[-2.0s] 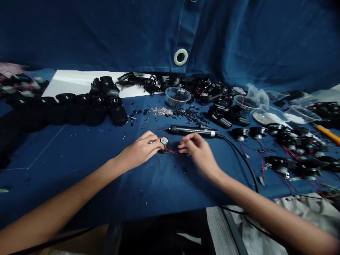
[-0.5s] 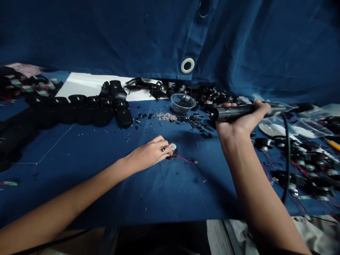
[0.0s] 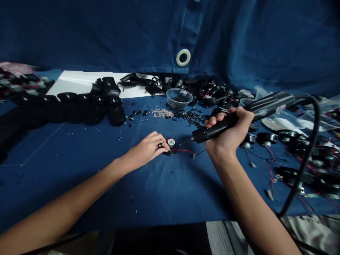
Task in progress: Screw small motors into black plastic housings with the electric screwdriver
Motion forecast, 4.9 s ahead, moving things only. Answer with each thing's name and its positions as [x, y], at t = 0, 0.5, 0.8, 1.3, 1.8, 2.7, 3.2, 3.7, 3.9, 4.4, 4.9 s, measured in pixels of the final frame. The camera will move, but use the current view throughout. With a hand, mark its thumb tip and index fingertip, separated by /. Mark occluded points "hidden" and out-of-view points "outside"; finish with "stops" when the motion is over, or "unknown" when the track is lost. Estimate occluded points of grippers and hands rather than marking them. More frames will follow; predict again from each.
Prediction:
black corded electric screwdriver: [239, 118] [225, 121] [224, 121] [206, 130] [201, 131] [198, 132] [214, 126] [223, 118] stops
left hand: [168, 151]/[170, 151] [168, 156]/[170, 150] [173, 158]/[171, 152] [169, 151]/[166, 149] [169, 150]/[164, 149] [171, 152]/[165, 144] [168, 152]/[169, 151] stops
right hand: [239, 109]/[232, 112] [221, 112]/[215, 117] [221, 112]/[214, 117] [210, 116]/[206, 123] [204, 118]/[201, 123] [202, 119]/[199, 124] [215, 113]/[211, 120] [216, 110]/[210, 118] [215, 111]/[209, 118] [211, 113]/[208, 118] [192, 119]/[195, 121]

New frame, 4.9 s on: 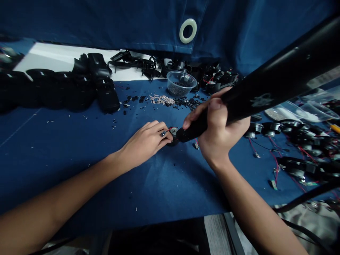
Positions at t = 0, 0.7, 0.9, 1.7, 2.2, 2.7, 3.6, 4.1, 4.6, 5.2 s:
black corded electric screwdriver: [250, 95] [237, 86] [238, 86] [248, 76] [301, 90] [295, 89] [253, 87] [246, 82] [243, 84] [242, 84]
right hand: [212, 99]/[214, 101] [189, 95]/[201, 101] [195, 95]/[204, 102] [207, 85]/[199, 96] [297, 81]/[272, 88] [290, 82]/[264, 90] [235, 90]/[211, 102] [214, 88]/[203, 98] [206, 93]/[195, 98] [205, 95]/[192, 95]

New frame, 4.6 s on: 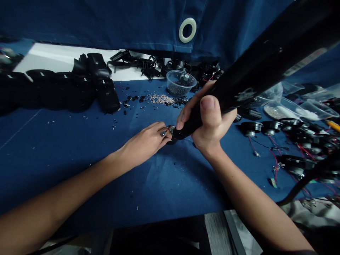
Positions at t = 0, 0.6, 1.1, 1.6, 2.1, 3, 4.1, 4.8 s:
black corded electric screwdriver: hidden hidden [238, 81] [225, 100] [209, 113] [231, 131] [226, 129] [226, 129]
small round motor with red wires: [171, 132] [171, 133] [171, 132] [172, 132] [173, 131] [171, 132] [131, 111] [149, 117]
left hand: [170, 139]/[169, 138] [170, 140]/[169, 138] [169, 140]/[169, 138] [173, 145]/[173, 136] [174, 140]/[172, 139] [173, 142]/[171, 128] [139, 78]/[139, 76] [149, 67]/[152, 66]
right hand: [205, 93]/[195, 98] [204, 95]/[191, 95] [205, 89]/[192, 96] [242, 82]/[218, 95] [219, 94]/[208, 106] [229, 123]/[228, 124] [127, 143]/[130, 134] [148, 123]/[149, 117]

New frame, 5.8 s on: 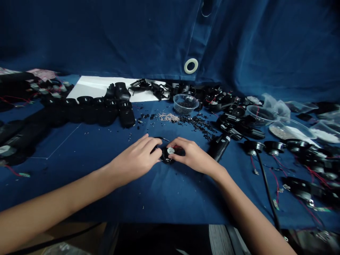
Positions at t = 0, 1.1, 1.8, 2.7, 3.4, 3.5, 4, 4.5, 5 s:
black corded electric screwdriver: [219, 148] [219, 148] [219, 148] [219, 148] [217, 152] [220, 151] [238, 133] [238, 130] [232, 128]
small round motor with red wires: [170, 152] [174, 149] [174, 149] [174, 153] [160, 153] stops
oval black plastic housing: [158, 149] [158, 149] [160, 151] [159, 157] [174, 158] [175, 158] [174, 156] stops
left hand: [157, 158]/[156, 155] [158, 154]/[165, 149] [161, 156]/[168, 151] [176, 155]/[180, 154] [170, 164]/[170, 142] [168, 169]/[171, 145] [167, 166]/[169, 146] [183, 102]/[182, 103] [181, 109]/[182, 109]
right hand: [171, 155]/[168, 150] [174, 152]/[173, 147] [173, 150]/[172, 146] [188, 149]/[194, 132] [208, 148]/[218, 144] [212, 146]/[216, 145] [244, 122]/[234, 125] [239, 125]/[234, 130] [236, 124]/[229, 128]

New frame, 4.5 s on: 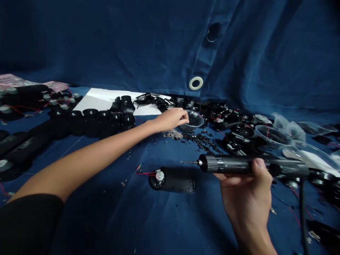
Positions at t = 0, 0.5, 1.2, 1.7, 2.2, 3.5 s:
black corded electric screwdriver: [250, 166] [242, 161] [239, 162] [231, 163] [224, 164] [226, 165]
left hand: [187, 122]/[186, 122] [185, 126]/[186, 126] [188, 118]/[189, 118] [172, 149]/[174, 145] [173, 158]/[173, 160] [168, 196]/[173, 170]
right hand: [251, 159]/[245, 165] [246, 155]/[238, 159] [243, 155]/[234, 157] [233, 156]/[226, 159] [224, 156]/[220, 160] [217, 159]/[222, 161]

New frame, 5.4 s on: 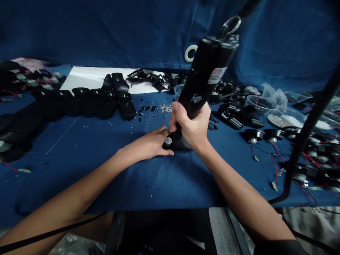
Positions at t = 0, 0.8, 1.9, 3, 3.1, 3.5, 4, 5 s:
black corded electric screwdriver: hidden [198, 90] [205, 99] [209, 135] [208, 136] [209, 138] [212, 139] [208, 142]
small round motor with red wires: [168, 142] [168, 141] [168, 141] [31, 142] [32, 140] [34, 143] stops
oval black plastic housing: [179, 144] [179, 144] [181, 145] [48, 130] [49, 130] [51, 133] stops
small round motor with red wires: [253, 136] [253, 136] [253, 136] [253, 136] [253, 136] [253, 136] [261, 132] hidden
left hand: [174, 153]/[174, 133] [174, 153]/[173, 134] [174, 153]/[173, 138] [55, 140]/[37, 139] [55, 141]/[40, 137] [152, 146]/[147, 132] [199, 152]/[203, 141] [214, 160]/[213, 126]

